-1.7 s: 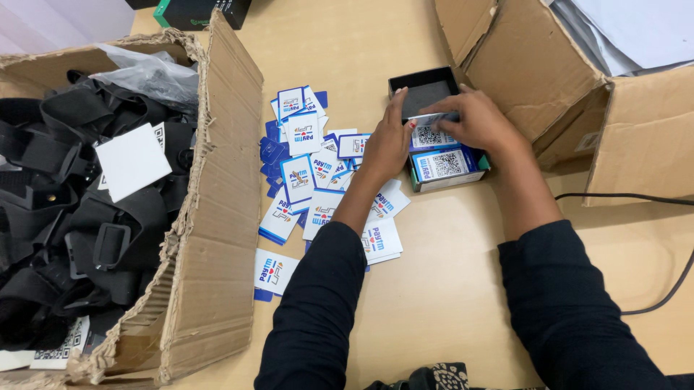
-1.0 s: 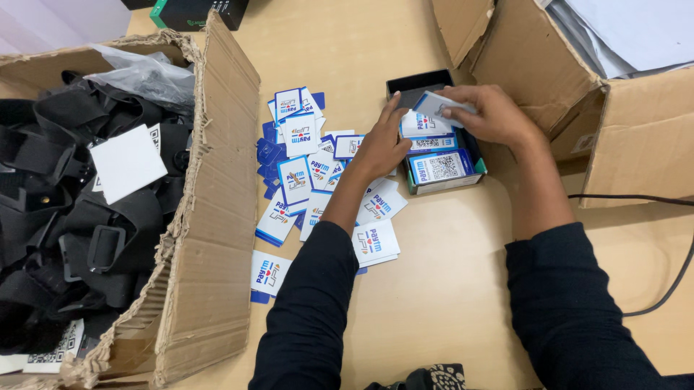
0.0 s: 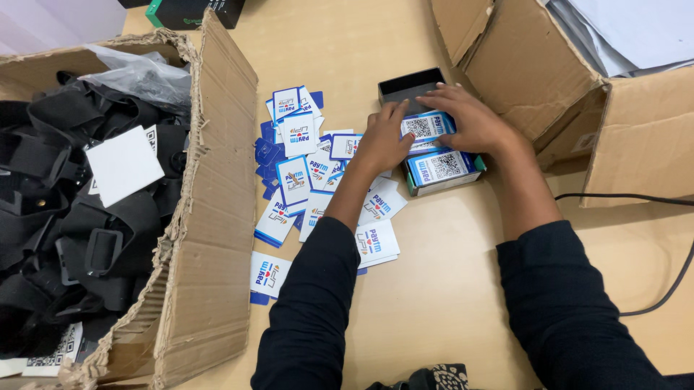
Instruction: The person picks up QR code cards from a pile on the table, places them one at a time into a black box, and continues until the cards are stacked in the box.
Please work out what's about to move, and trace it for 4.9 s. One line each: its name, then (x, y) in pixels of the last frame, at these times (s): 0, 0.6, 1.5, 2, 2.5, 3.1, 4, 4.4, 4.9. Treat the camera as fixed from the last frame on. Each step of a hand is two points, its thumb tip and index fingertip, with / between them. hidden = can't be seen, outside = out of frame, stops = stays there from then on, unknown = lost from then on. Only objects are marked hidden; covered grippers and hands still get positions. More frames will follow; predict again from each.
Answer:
small black box: (429, 130) (431, 134) (431, 137) (413, 151) stops
stack of Paytm QR cards: (426, 128) (428, 139) (432, 142) (415, 158) stops
Paytm QR card: (348, 146) (348, 146) (348, 146) (349, 155) (348, 160) (346, 158) (359, 172) (320, 198) (318, 197)
left hand: (414, 138)/(405, 99) (413, 141)/(405, 127) (404, 166)/(404, 142) (315, 173)/(314, 145) (304, 185)/(300, 167) (300, 185)/(302, 171) (289, 181)/(312, 182) (312, 187)/(321, 171) (313, 193)/(312, 173)
right hand: (439, 146)/(420, 103) (445, 146)/(431, 120) (462, 149)/(438, 122) (365, 153)/(358, 140) (350, 178)/(351, 144) (351, 161)/(358, 150) (347, 173)/(348, 163) (336, 191)/(320, 186) (347, 176)/(360, 149)

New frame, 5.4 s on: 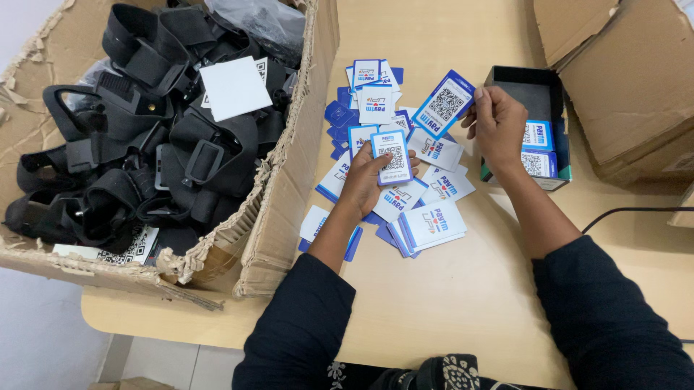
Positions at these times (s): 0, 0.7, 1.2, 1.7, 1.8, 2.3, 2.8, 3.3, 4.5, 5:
Paytm QR card: (445, 105) (402, 156) (395, 156) (396, 165) (396, 166) hidden hidden hidden hidden hidden
Paytm QR card: (436, 148) (435, 149) (435, 149) (436, 139) (435, 138) (393, 162) (391, 162) (393, 165) hidden hidden
Paytm QR card: hidden hidden hidden hidden hidden hidden (435, 145) (437, 134) (392, 161) (391, 160)
left hand: (392, 154)/(394, 138) (405, 165)/(403, 139) (402, 176)/(384, 115) (400, 168)/(385, 131) (400, 167)/(385, 130) (367, 135)/(383, 128) (392, 165)/(379, 131) (382, 148)/(381, 129) (393, 161)/(385, 128) (392, 160)/(383, 127)
right hand: (476, 88)/(465, 103) (424, 126)/(421, 122) (433, 167)/(439, 133) (440, 148)/(447, 127) (443, 136)/(448, 123) (403, 170)/(402, 156) (433, 153)/(429, 133) (439, 142)/(444, 122) (446, 145)/(441, 128) (455, 205)/(433, 172)

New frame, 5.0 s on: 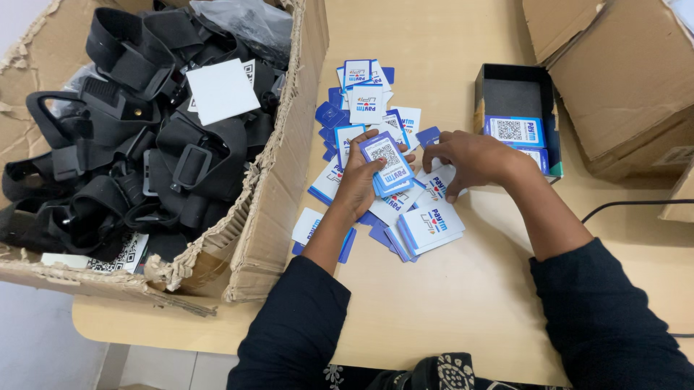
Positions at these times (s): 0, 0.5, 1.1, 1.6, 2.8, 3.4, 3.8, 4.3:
Paytm QR card: (437, 186) (444, 182) (385, 159) (387, 147) (403, 144) (543, 91) (529, 110) (522, 125)
left hand: (388, 160)/(378, 128) (386, 159)/(377, 127) (370, 137)/(371, 127) (364, 135)/(368, 122) (383, 154)/(388, 126) (501, 94)/(521, 66) (502, 114)/(514, 80) (497, 113)/(492, 106)
right hand: (450, 205)/(428, 172) (453, 192)/(445, 169) (399, 174)/(392, 150) (387, 183)/(389, 134) (421, 148)/(416, 127) (557, 90)/(558, 72) (542, 110)/(540, 95) (535, 126)/(533, 110)

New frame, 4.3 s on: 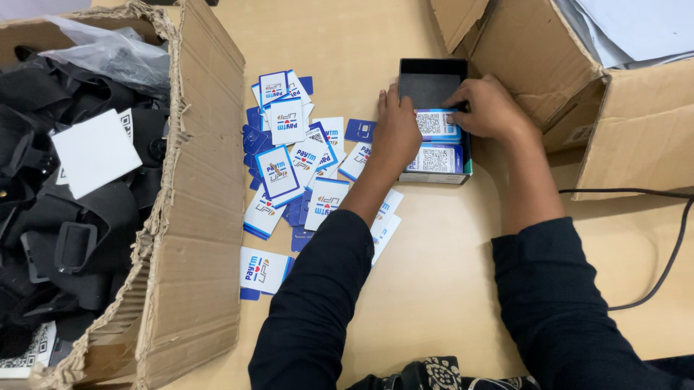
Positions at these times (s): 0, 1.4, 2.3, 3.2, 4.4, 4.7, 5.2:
Paytm QR card: (436, 124) (391, 155) stops
Paytm QR card: (327, 204) (332, 201) (341, 152) (310, 172) hidden hidden hidden
Paytm QR card: hidden (362, 220) (362, 220) (362, 219) (302, 187) stops
Paytm QR card: hidden hidden hidden (350, 156) (350, 156) (342, 160) (351, 173)
left hand: (413, 113)/(408, 107) (288, 187)/(295, 174) (304, 182)/(285, 160) (298, 188)/(297, 172) (308, 191)/(298, 171) (304, 197)/(288, 169) (302, 196)/(289, 168)
right hand: (453, 121)/(447, 104) (322, 186)/(321, 174) (340, 150)/(340, 149) (373, 232)/(344, 202) (343, 197)/(293, 189) (343, 172)/(332, 149) (350, 187)/(356, 156)

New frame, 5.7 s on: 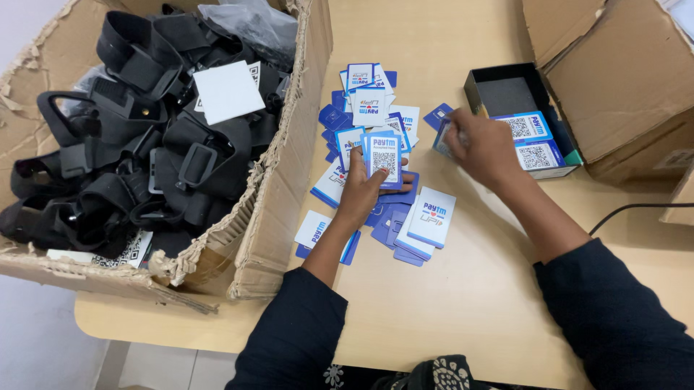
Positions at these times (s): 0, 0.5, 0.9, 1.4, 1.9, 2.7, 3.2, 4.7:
Paytm QR card: (447, 135) (403, 142) (361, 151) (333, 149) (348, 155) (366, 157) hidden hidden
Paytm QR card: hidden hidden (391, 138) (393, 152) (398, 156) (414, 147) (382, 165) (538, 111)
left hand: (384, 170)/(377, 144) (390, 164)/(373, 143) (364, 152)/(351, 136) (335, 150)/(321, 130) (353, 154)/(343, 137) (365, 154)/(359, 133) (377, 152)/(378, 146) (511, 115)/(518, 92)
right hand: (448, 131)/(454, 127) (419, 157)/(419, 140) (410, 141)/(404, 133) (408, 168)/(394, 152) (416, 165)/(399, 146) (422, 138)/(405, 128) (397, 148)/(402, 113) (572, 102)/(556, 89)

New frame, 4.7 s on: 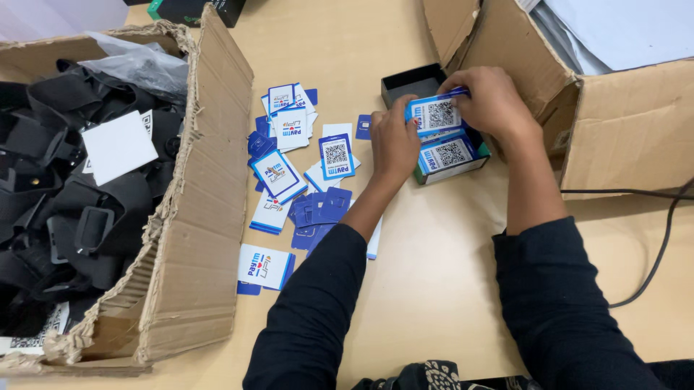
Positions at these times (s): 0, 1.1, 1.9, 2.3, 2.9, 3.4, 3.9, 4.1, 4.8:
Paytm QR card: (275, 173) (275, 173) (275, 173) (286, 169) (306, 167) (311, 166) (302, 165) (293, 173) (284, 177)
Paytm QR card: hidden hidden hidden hidden hidden (271, 193) (290, 180) (297, 175) (302, 168)
left hand: (413, 122)/(414, 99) (413, 126)/(411, 106) (328, 159)/(327, 136) (247, 180)/(246, 158) (262, 183)/(261, 164) (255, 182)/(255, 164) (285, 183)/(252, 161) (277, 183)/(255, 165) (264, 185)/(246, 172)
right hand: (462, 102)/(446, 91) (453, 135)/(432, 102) (376, 141)/(361, 123) (293, 198)/(270, 186) (292, 196)/(304, 175) (302, 180)/(306, 167) (310, 156)/(307, 164) (301, 167)/(305, 167) (314, 165)/(314, 160)

